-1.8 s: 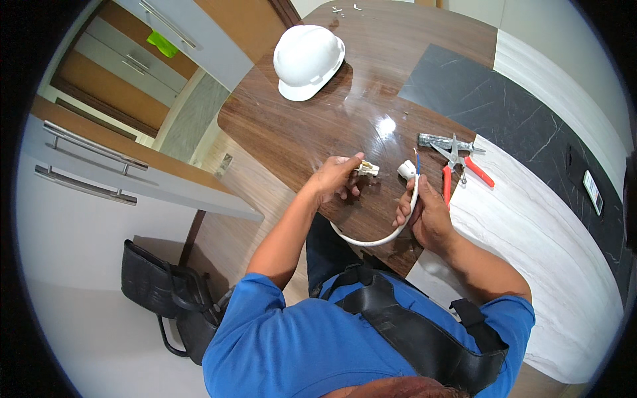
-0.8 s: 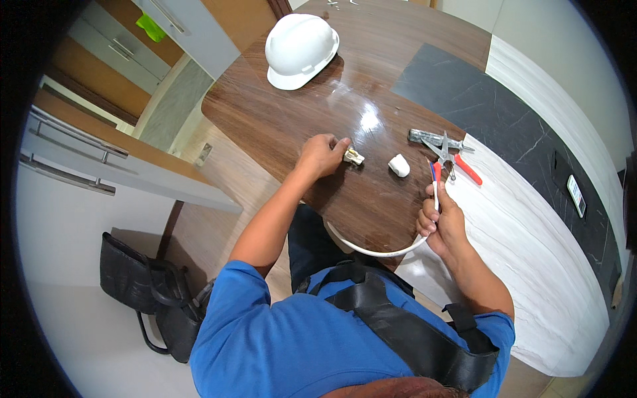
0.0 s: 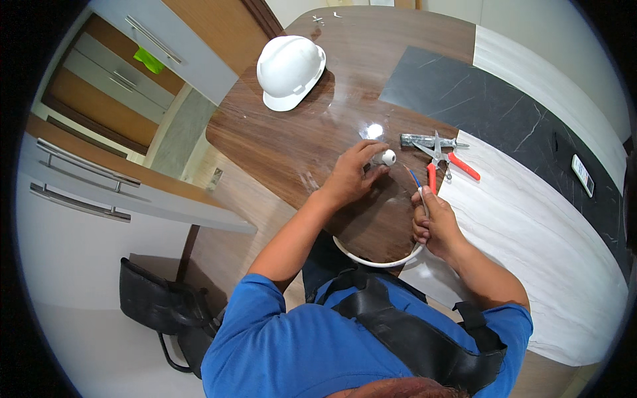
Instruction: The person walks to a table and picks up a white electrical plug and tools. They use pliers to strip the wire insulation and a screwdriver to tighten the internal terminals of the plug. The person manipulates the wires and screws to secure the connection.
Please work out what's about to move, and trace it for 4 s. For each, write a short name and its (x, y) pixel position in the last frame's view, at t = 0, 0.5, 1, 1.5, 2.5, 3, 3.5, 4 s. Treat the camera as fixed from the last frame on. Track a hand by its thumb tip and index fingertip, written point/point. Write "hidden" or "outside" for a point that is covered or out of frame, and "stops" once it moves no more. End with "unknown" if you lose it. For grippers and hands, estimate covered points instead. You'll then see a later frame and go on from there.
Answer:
white plug cover: (385, 157) (398, 170) (415, 192) (412, 196) (378, 232) (379, 223) (390, 220) (402, 209)
white electrical cable: (381, 265) (381, 266) (381, 266) (380, 270) (363, 247) (369, 244) (364, 251) (363, 250)
left hand: (385, 171)/(387, 148) (391, 180)/(402, 161) (400, 196)/(422, 179) (400, 171)/(393, 139) (377, 182)/(385, 184) (365, 175)/(373, 176) (367, 179)/(371, 177) (349, 158)/(341, 152)
right hand: (427, 187)/(413, 202) (423, 189)/(409, 206) (439, 181)/(407, 204) (430, 183)/(398, 197) (385, 229)/(378, 231) (378, 196)/(374, 194) (390, 186)/(381, 186) (394, 173)/(385, 179)

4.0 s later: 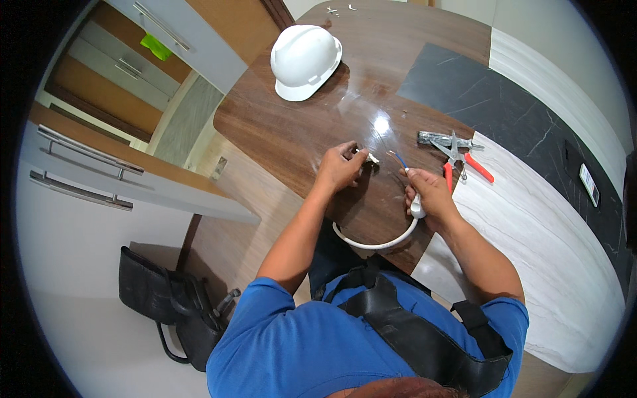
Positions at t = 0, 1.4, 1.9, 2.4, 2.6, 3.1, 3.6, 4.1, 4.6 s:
white plug insert with metal pins: (369, 157) (388, 159) (392, 157) (395, 157) (394, 156) (395, 157) (397, 157) (401, 161) (400, 162)
left hand: (365, 152)/(355, 146) (388, 153)/(386, 153) (389, 144)/(391, 147) (388, 150)/(394, 148) (389, 159)/(394, 148) (391, 162)/(395, 150) (392, 161)/(392, 146) (398, 165)/(400, 151) (396, 167)/(399, 152)

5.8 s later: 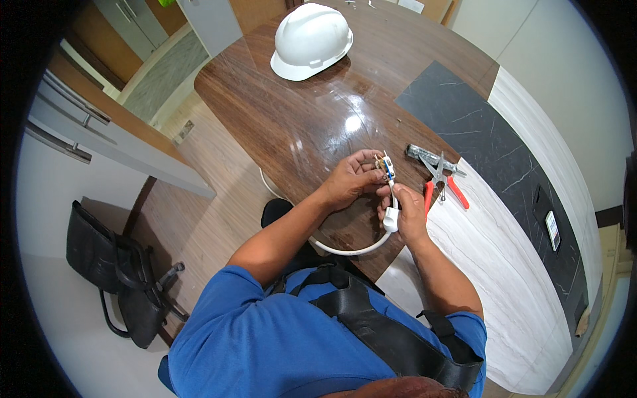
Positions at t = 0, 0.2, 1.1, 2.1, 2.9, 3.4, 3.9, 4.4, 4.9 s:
white plug insert with metal pins: (386, 167) (386, 168) (385, 170) (385, 169) (382, 165) (370, 180) (377, 186) stops
white plug cover: (391, 220) (391, 221) (390, 223) (387, 223) (379, 221) (353, 232) stops
white electrical cable: (350, 253) (351, 252) (350, 254) (348, 255) (343, 245) (325, 242) stops
left hand: (380, 172)/(382, 157) (379, 170)/(382, 157) (379, 169)/(383, 160) (385, 177)/(386, 161) (382, 174)/(386, 165) (370, 190)/(375, 176) (379, 196)/(383, 180) (377, 198)/(381, 181) (378, 200)/(382, 186)
right hand: (397, 186)/(379, 193) (397, 186)/(379, 193) (394, 189)/(377, 196) (392, 191)/(381, 203) (391, 188)/(388, 196) (419, 200)/(439, 180) (387, 196)/(383, 194) stops

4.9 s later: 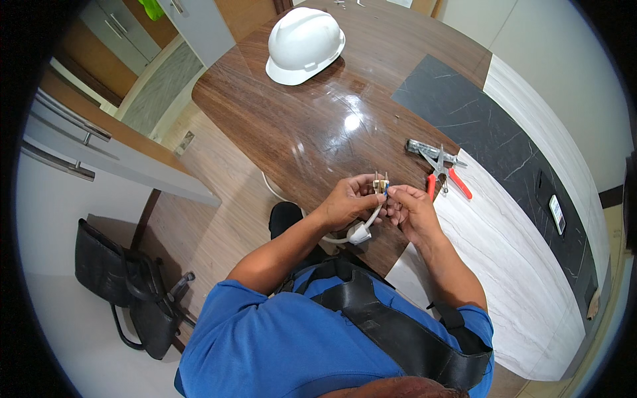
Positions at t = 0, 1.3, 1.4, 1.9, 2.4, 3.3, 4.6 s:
white plug cover: (358, 234) (351, 235) (349, 234) (347, 231) (344, 228) (345, 232) (358, 234)
white electrical cable: (334, 241) (329, 239) (328, 238) (326, 236) (323, 233) (325, 234) (338, 239)
right hand: (393, 189)/(389, 191) (420, 195)/(455, 167) (419, 198)/(455, 167) (442, 209)/(458, 168) (452, 202)/(458, 168) (430, 188)/(454, 163) (427, 187)/(442, 167)

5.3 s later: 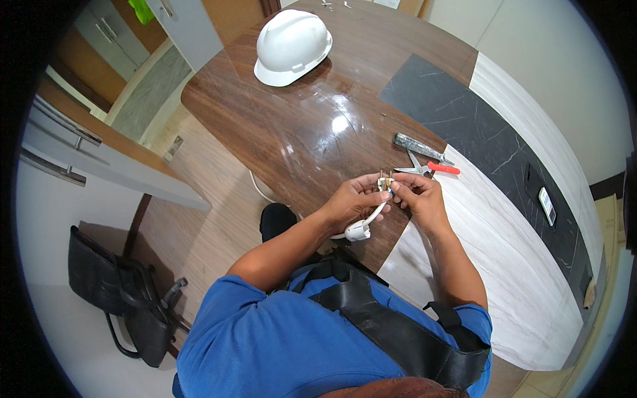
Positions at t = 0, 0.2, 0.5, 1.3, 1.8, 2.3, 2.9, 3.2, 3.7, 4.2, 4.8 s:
white plug insert with metal pins: (385, 184) (386, 183) (384, 181) (373, 164) (368, 157) (346, 156) (376, 172) (377, 166) (372, 160) stops
white plug cover: (357, 231) (358, 230) (357, 231) (347, 229) (352, 223) (345, 224) (349, 216) (349, 212) (346, 204) stops
white electrical cable: (337, 237) (336, 237) (335, 237) (330, 233) (330, 230) (323, 230) (326, 228) (326, 226) stops
gray-handled screwdriver: (419, 147) (419, 147) (419, 147) (419, 147) (419, 147) (419, 147) (419, 147) (414, 143) (440, 133) (425, 142) (422, 142)
left hand: (386, 194)/(389, 181) (385, 191)/(390, 181) (377, 187)/(386, 181) (370, 166)/(373, 159) (363, 162)/(368, 154) (341, 162)/(351, 156) (369, 176)/(378, 172) (373, 170)/(378, 166) (368, 164)/(371, 160) stops
right hand: (395, 185)/(393, 179) (396, 182)/(394, 179) (398, 182)/(396, 177) (389, 186)/(387, 182) (392, 179)/(392, 175) (387, 181)/(386, 177) (378, 174)/(375, 170) (419, 151)/(420, 136) (439, 134)/(473, 113) (428, 140)/(458, 119) (424, 141)/(454, 123)

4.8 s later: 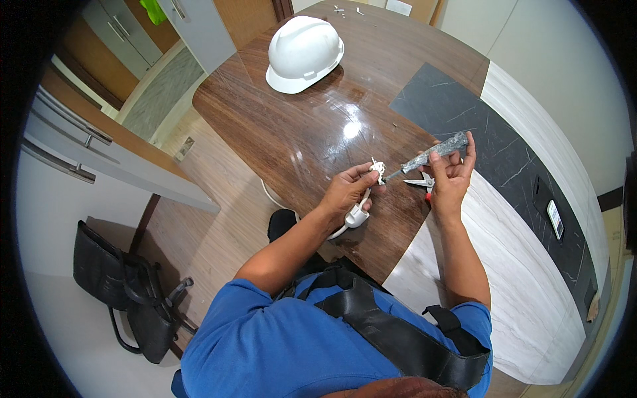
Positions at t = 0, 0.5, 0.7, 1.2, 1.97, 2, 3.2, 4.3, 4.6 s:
right hand: (433, 153)/(464, 135) (434, 153)/(466, 135) (435, 154)/(465, 132) (444, 150)/(463, 133) (456, 145)/(457, 132) (458, 144)/(457, 131) (466, 144)/(470, 132) (455, 145)/(459, 137) (455, 145)/(459, 137)

